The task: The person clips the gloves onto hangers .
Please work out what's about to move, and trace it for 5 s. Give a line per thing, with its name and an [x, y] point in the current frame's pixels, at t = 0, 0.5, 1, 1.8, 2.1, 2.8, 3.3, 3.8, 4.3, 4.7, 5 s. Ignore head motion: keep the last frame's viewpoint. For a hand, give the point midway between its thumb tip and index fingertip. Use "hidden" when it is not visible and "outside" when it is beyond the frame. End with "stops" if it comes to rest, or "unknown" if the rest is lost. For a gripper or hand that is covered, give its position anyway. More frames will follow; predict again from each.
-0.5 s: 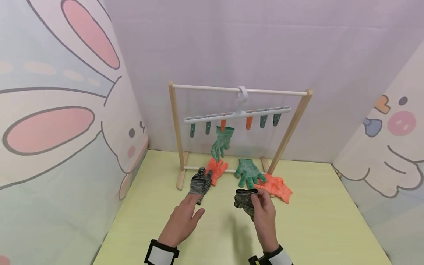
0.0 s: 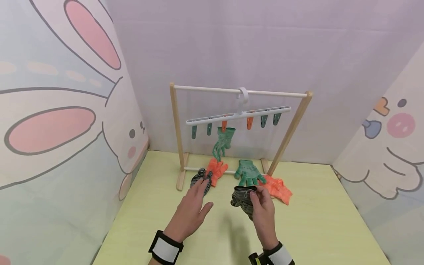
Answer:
gray striped knit glove: [242, 199] [242, 196] [245, 190] [243, 188] [243, 185] [241, 180] [240, 180] [239, 179] [239, 181] [237, 179] [235, 184]
left hand: [213, 191] [217, 187] [213, 182] [217, 177] [223, 177] [222, 176] [219, 175] [220, 175] [220, 173] [221, 173] [222, 176]
right hand: [254, 189] [253, 185] [254, 176] [253, 175] [253, 174] [249, 171] [248, 170] [244, 168] [243, 172] stops

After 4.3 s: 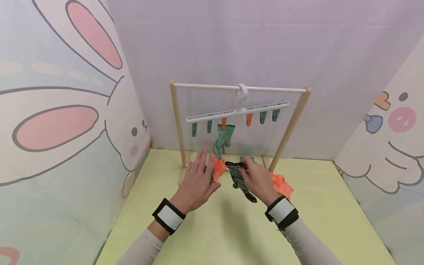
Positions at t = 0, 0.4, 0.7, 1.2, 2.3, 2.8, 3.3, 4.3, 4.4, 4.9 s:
gray striped knit glove: [237, 177] [236, 175] [234, 179] [232, 177] [227, 172] [226, 174] [226, 177] [223, 177] [223, 177] [221, 173]
right hand: [241, 167] [239, 166] [238, 168] [238, 169] [234, 166] [232, 170] [234, 172] [229, 171] [229, 169] [227, 165]

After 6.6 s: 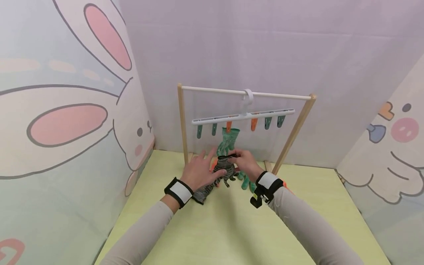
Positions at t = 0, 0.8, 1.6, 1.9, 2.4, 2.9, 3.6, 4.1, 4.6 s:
gray striped knit glove: [225, 167] [226, 157] [222, 153] [221, 154] [219, 154] [219, 152] [217, 155] stops
left hand: [223, 158] [221, 143] [221, 127] [222, 125] [222, 118] [223, 119] [227, 130] stops
right hand: [230, 157] [229, 146] [228, 141] [229, 142] [227, 143] [226, 142] [223, 143] [223, 146] [223, 146]

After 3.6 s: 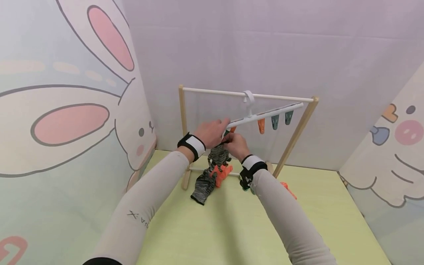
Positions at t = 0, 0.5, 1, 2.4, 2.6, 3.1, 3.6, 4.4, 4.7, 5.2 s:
gray striped knit glove: [218, 155] [221, 158] [218, 157] [216, 155] [217, 155] [221, 157] [208, 136] stops
left hand: [228, 131] [230, 131] [229, 131] [227, 132] [227, 131] [231, 136] [227, 157] [216, 178] [215, 190] [216, 203]
right hand: [224, 144] [224, 147] [225, 147] [225, 142] [225, 142] [227, 146] [231, 160] [233, 182] [238, 189] [238, 197]

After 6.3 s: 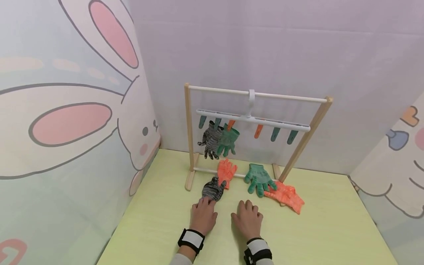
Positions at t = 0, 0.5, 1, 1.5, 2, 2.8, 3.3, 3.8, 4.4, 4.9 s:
gray striped knit glove: [213, 190] [213, 194] [223, 196] [225, 200] [224, 202] [226, 201] [226, 201] [228, 199] [231, 199] [238, 205]
left hand: [219, 207] [220, 205] [226, 205] [228, 208] [226, 213] [226, 215] [226, 214] [226, 214] [226, 214] [224, 204]
right hand: [239, 209] [238, 209] [230, 205] [223, 212] [227, 212] [227, 212] [229, 211] [228, 211] [230, 210] [235, 202]

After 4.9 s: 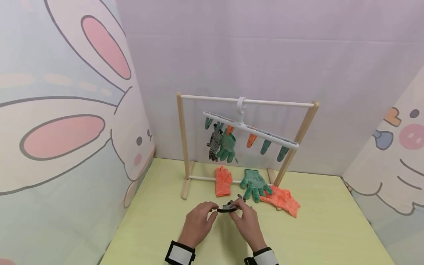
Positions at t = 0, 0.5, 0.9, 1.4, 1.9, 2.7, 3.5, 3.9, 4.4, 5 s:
gray striped knit glove: [229, 207] [248, 200] [251, 199] [252, 200] [251, 202] [248, 205] [250, 205] [246, 203] stops
left hand: [221, 210] [213, 205] [210, 202] [210, 195] [210, 195] [209, 196] [205, 190] stops
right hand: [232, 208] [250, 202] [257, 198] [263, 194] [261, 197] [258, 200] [259, 200] [258, 201] [254, 204] [253, 199]

